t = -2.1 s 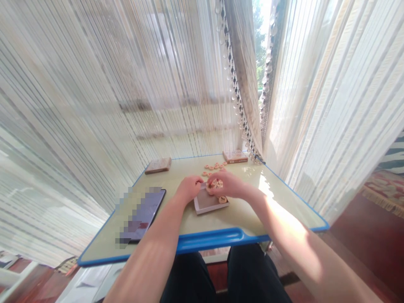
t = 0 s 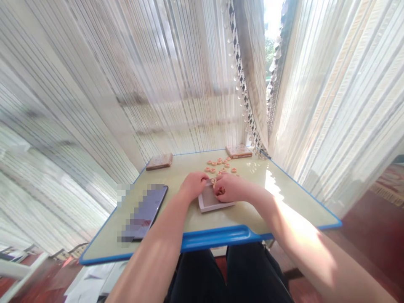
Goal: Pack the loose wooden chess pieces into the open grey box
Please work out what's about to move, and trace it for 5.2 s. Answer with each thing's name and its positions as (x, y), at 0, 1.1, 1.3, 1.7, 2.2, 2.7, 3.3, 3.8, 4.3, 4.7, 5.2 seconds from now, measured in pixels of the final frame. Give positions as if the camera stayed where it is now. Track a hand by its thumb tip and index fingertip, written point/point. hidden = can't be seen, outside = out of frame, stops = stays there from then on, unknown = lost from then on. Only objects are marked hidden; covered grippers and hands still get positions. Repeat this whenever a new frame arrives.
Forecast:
round wooden chess piece with black character: hidden (235, 171) (222, 169) (213, 173) (214, 173) (215, 192) stops
left hand: (203, 181)/(209, 180) (200, 180)/(207, 179) (210, 172)/(210, 173) (215, 174)/(215, 178) (211, 172)/(212, 177) (206, 173)/(206, 180) (207, 174)/(206, 180) (207, 175)/(205, 181) (204, 172)/(204, 176) (205, 170)/(208, 179) (207, 170)/(207, 180)
right hand: (219, 196)/(218, 200) (241, 176)/(237, 177) (224, 173)/(219, 165) (214, 178)/(213, 174) (217, 179)/(214, 176) (218, 195)/(217, 193) (217, 194)/(216, 195) (218, 192)/(216, 195) (221, 172)/(219, 174) (227, 171)/(224, 174) (234, 169)/(232, 170)

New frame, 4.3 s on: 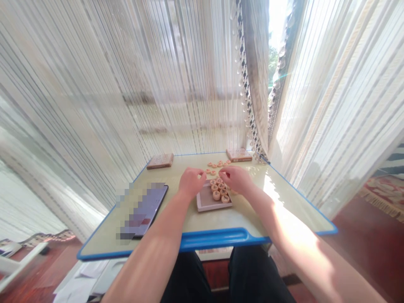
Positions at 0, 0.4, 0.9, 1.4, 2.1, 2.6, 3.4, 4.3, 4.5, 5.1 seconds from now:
round wooden chess piece with black character: hidden (226, 175) (231, 175) (205, 198) (207, 204) (211, 205) (220, 202) stops
right hand: (222, 175)/(219, 176) (227, 174)/(224, 176) (234, 172)/(233, 173) (206, 202)/(203, 202) (205, 206)/(205, 208) (214, 198)/(206, 209) (220, 199)/(215, 208) stops

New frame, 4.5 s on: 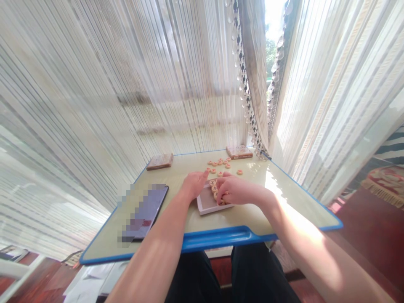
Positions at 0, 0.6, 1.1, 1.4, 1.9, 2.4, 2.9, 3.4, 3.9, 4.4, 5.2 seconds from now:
open grey box: (213, 200) (213, 200) (213, 200) (212, 199) (212, 197) (210, 186) stops
round wooden chess piece with black character: hidden hidden hidden hidden hidden (195, 168) (212, 171) (212, 172) (213, 186) (214, 187) (216, 189)
left hand: (208, 171)/(208, 181) (208, 171)/(209, 179) (210, 174)/(210, 178) (208, 172)/(208, 182) (202, 172)/(204, 179) (200, 170)/(200, 164) (214, 174)/(212, 166) (213, 176)/(215, 169) (199, 178)/(206, 173) (205, 177)/(208, 172) (204, 177)/(208, 176)
right hand: (222, 196)/(219, 207) (222, 196)/(219, 207) (218, 185)/(214, 180) (223, 214)/(212, 169) (223, 210)/(211, 170) (216, 199)/(212, 167) (215, 178)/(210, 171) (215, 179)/(211, 175) (216, 191)/(214, 188) (218, 194)/(213, 190) (221, 182)/(217, 185)

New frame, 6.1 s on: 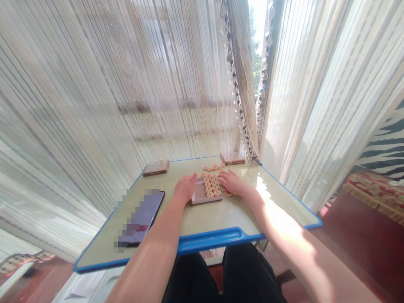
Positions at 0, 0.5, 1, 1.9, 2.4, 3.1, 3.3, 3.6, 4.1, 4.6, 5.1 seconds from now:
open grey box: (206, 191) (209, 193) (213, 198) stops
left hand: (195, 173)/(196, 184) (197, 178)/(199, 181) (202, 181)/(203, 185) (189, 169)/(191, 170) (202, 166)/(204, 166) (201, 171)/(204, 171) (200, 173)/(203, 173) (201, 172)/(202, 172) (202, 173)/(202, 171) (205, 173)/(205, 173) (203, 172)/(205, 173)
right hand: (222, 181)/(217, 179) (222, 178)/(219, 172) (224, 179)/(220, 178) (223, 178)/(220, 176) (220, 167)/(218, 165) (216, 173)/(211, 172) (214, 172)/(208, 171) (219, 173)/(214, 171) (219, 174)/(218, 176) (220, 174)/(220, 176) (225, 167)/(223, 163)

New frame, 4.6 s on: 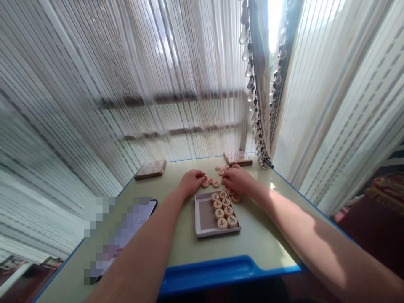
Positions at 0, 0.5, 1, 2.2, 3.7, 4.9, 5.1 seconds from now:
round wooden chess piece with red character: hidden hidden hidden hidden (226, 177) (223, 173) (205, 195)
left hand: (206, 178)/(206, 177) (203, 177)/(206, 177) (203, 177)/(206, 178) (201, 178)/(205, 177) (198, 189)/(196, 194) (195, 185)/(200, 190) (196, 190)/(199, 196)
right hand: (223, 180)/(224, 181) (230, 170)/(227, 165) (220, 174)/(215, 171) (229, 180)/(224, 178) (228, 177)/(226, 176) (222, 175)/(221, 171) (207, 197)/(206, 194)

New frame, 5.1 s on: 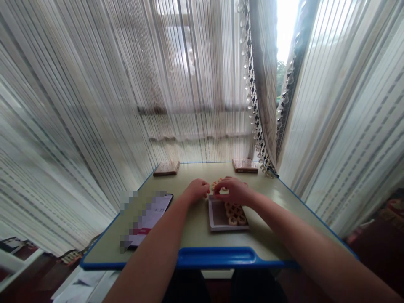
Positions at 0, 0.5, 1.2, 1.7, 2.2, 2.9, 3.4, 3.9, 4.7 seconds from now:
round wooden chess piece with red character: hidden hidden hidden hidden (245, 187) (241, 187) (233, 186) (212, 207) (214, 206)
left hand: (207, 188)/(209, 194) (209, 192)/(209, 198) (209, 192)/(209, 198) (211, 181)/(213, 183) (219, 179)/(218, 182) (217, 177)/(217, 186) (216, 176)/(216, 186) (214, 175)/(212, 188) (216, 179)/(211, 188)
right hand: (217, 194)/(216, 192) (212, 203)/(212, 202) (212, 202)/(212, 200) (232, 178)/(232, 180) (244, 189)/(250, 192) (242, 189)/(241, 186) (234, 187)/(232, 185) (217, 212)/(214, 212) (216, 209)/(213, 210)

